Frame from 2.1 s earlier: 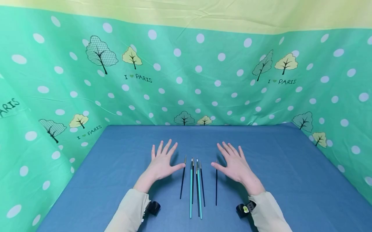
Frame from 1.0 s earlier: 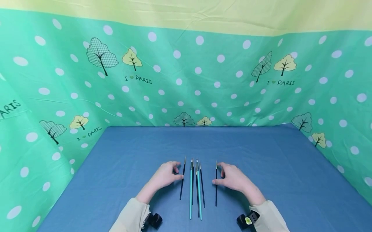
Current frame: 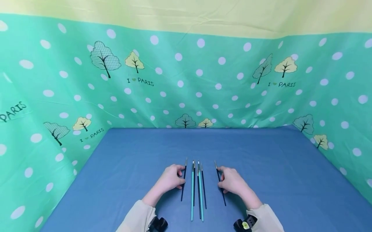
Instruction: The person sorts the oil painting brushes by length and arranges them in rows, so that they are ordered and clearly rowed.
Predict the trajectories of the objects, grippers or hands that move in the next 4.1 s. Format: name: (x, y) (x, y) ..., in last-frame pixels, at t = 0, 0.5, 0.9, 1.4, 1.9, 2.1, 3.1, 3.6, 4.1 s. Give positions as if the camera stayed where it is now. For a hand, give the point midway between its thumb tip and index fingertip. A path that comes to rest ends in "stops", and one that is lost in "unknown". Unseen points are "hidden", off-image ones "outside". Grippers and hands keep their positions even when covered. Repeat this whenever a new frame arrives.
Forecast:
black paintbrush: (221, 184) (220, 183) (221, 177) (221, 168) (221, 162) (221, 159) (217, 148) stops
right hand: (215, 177) (216, 175) (217, 170) (218, 161) (219, 155) (218, 152) (215, 143) stops

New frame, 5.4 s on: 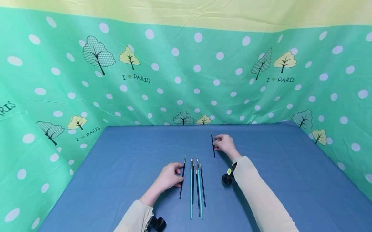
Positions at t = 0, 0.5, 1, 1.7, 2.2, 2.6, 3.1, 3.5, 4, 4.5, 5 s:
right hand: (213, 140) (215, 146) (210, 159) (202, 173) (200, 177) stops

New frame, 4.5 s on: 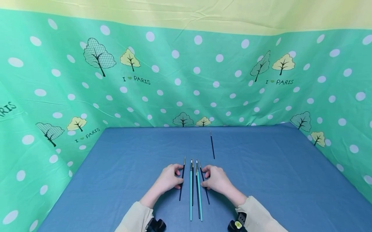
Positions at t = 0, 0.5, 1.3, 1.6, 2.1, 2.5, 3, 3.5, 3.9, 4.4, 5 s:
black paintbrush: (204, 183) (205, 183) (207, 180) (210, 174) (213, 164) (216, 157) (217, 152) (217, 147) stops
right hand: (200, 180) (201, 179) (203, 175) (206, 170) (211, 160) (214, 154) (215, 149) (216, 145) (216, 143) stops

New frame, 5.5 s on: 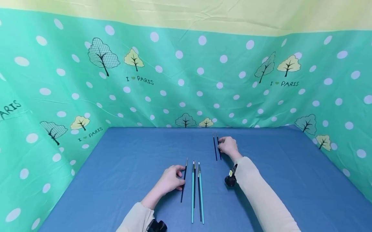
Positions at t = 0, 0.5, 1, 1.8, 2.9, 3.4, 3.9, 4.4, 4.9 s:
right hand: (217, 143) (218, 146) (218, 151) (210, 167) (198, 177) stops

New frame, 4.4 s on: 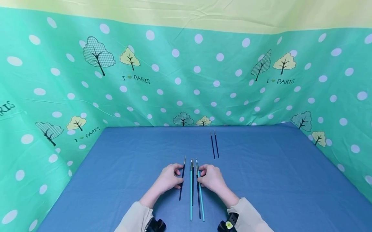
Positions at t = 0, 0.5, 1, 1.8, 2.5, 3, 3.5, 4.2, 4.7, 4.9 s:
teal paintbrush: (201, 190) (202, 190) (212, 187) (219, 189) stops
right hand: (197, 175) (198, 175) (208, 173) (215, 176) (216, 177) (216, 176) (214, 173) (196, 181) (193, 185) (193, 186)

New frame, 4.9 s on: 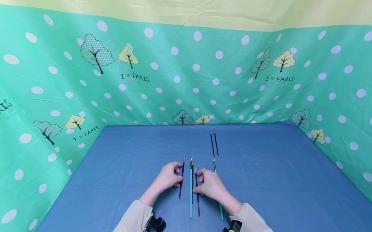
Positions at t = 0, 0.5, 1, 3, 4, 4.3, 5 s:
black paintbrush: (197, 190) (198, 190) (199, 189) (221, 151) (221, 144) stops
right hand: (193, 185) (193, 184) (195, 184) (219, 147) (218, 140) stops

